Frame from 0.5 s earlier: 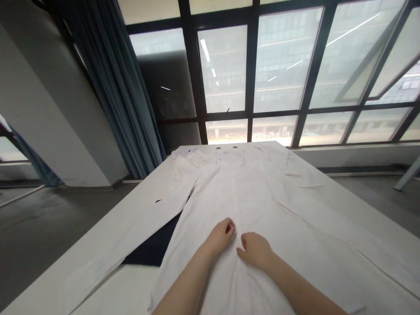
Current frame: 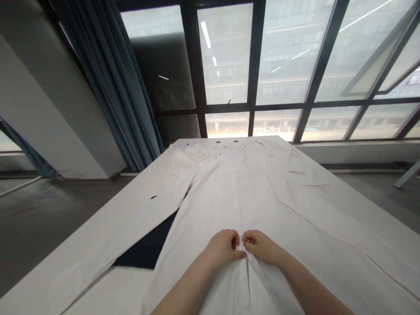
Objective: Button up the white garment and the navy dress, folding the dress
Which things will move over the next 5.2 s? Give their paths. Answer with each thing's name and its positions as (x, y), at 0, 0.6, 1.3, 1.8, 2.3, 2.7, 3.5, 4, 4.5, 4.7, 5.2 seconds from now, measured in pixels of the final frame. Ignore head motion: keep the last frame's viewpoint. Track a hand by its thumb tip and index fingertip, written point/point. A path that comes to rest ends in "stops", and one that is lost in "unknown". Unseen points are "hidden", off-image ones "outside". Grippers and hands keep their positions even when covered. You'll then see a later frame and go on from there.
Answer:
left hand: (244, 257)/(238, 249) (237, 248)/(240, 249) (239, 251)/(239, 250) (240, 248)/(240, 250) (231, 249)/(233, 249) (234, 228)/(234, 225) (237, 211)/(238, 212) (238, 210)/(239, 212) (239, 210)/(239, 212) (239, 210)/(239, 212) (230, 206)/(231, 205)
right hand: (247, 245)/(243, 250) (244, 243)/(243, 248) (247, 244)/(246, 249) (243, 243)/(248, 251) (254, 233)/(260, 242) (238, 218)/(242, 215) (242, 209)/(240, 211) (243, 208)/(241, 210) (241, 207)/(241, 209) (242, 206)/(243, 208) (251, 204)/(250, 204)

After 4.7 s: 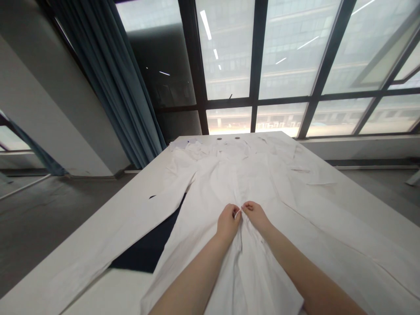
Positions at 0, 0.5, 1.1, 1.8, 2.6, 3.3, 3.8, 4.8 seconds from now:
white long-sleeved shirt: (241, 220) (239, 219) (237, 214) (242, 208) (243, 208) (241, 209) (240, 215) (245, 216)
left hand: (239, 212)/(239, 214) (229, 207)/(231, 206) (230, 200)/(232, 201) (237, 187)/(239, 187) (240, 187)/(240, 188) (229, 180)/(231, 179) (235, 198)/(238, 200) (242, 189)/(244, 185)
right hand: (242, 207)/(243, 209) (252, 205)/(251, 205) (240, 189)/(239, 191) (242, 185)/(239, 185) (241, 185)/(240, 188) (246, 187)/(244, 186) (239, 181)/(240, 178) (244, 186)/(243, 188)

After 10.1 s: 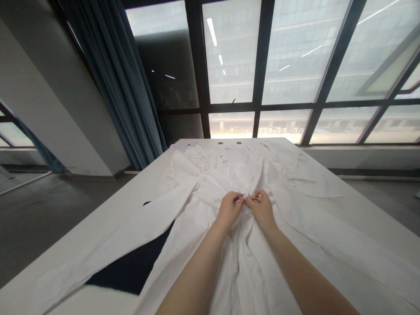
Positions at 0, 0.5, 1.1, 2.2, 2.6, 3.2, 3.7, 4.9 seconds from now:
white long-sleeved shirt: (242, 234) (242, 234) (240, 238) (241, 237) (242, 238) (238, 238) (236, 215) (236, 235)
left hand: (244, 200)/(246, 197) (238, 195)/(241, 194) (239, 223)/(245, 229) (241, 196)/(243, 196) (242, 197)/(245, 196) (213, 190)/(213, 191) (227, 155)/(224, 150) (114, 237)/(111, 237)
right hand: (247, 198)/(255, 197) (251, 196)/(255, 197) (245, 210)/(243, 204) (244, 196)/(244, 196) (246, 196)/(245, 199) (267, 188)/(266, 195) (250, 155)/(250, 151) unknown

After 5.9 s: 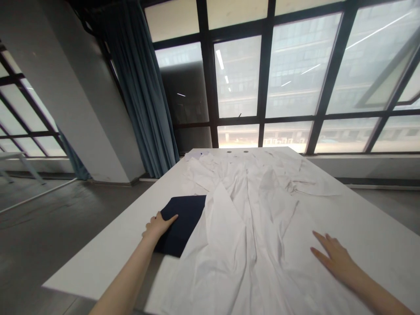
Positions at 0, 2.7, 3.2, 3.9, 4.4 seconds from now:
white long-sleeved shirt: (248, 227) (225, 197) (209, 201) stops
navy collared dress: (181, 221) hidden (297, 251) (301, 266) (294, 233)
right hand: (313, 247)/(314, 233) (223, 223)/(224, 206) (319, 236)/(317, 221) outside/(338, 297) (300, 179)/(300, 169)

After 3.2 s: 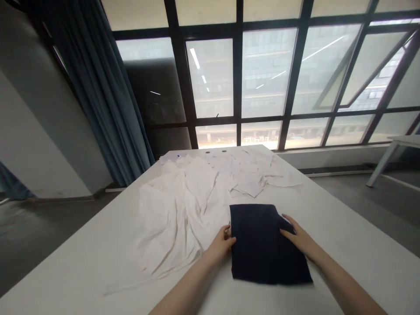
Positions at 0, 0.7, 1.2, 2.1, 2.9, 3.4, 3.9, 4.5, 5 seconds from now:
navy collared dress: (264, 243) (267, 257) (260, 229) (250, 212) (254, 222) (270, 233) (255, 229) (249, 218) (247, 215)
left hand: (237, 236)/(233, 223) (249, 303)/(250, 290) (235, 177)/(234, 166) (235, 160)/(231, 152) (258, 257)/(255, 236) (241, 241)/(242, 243) (199, 253)/(196, 253) (241, 193)/(243, 193) (206, 172)/(209, 174)
right hand: (282, 226)/(282, 212) (316, 291)/(296, 279) (266, 175)/(266, 166) (257, 164)/(256, 156) (261, 217)/(258, 219) (314, 240)/(311, 233) (296, 263)/(289, 246) (255, 189)/(250, 191) (286, 177)/(286, 174)

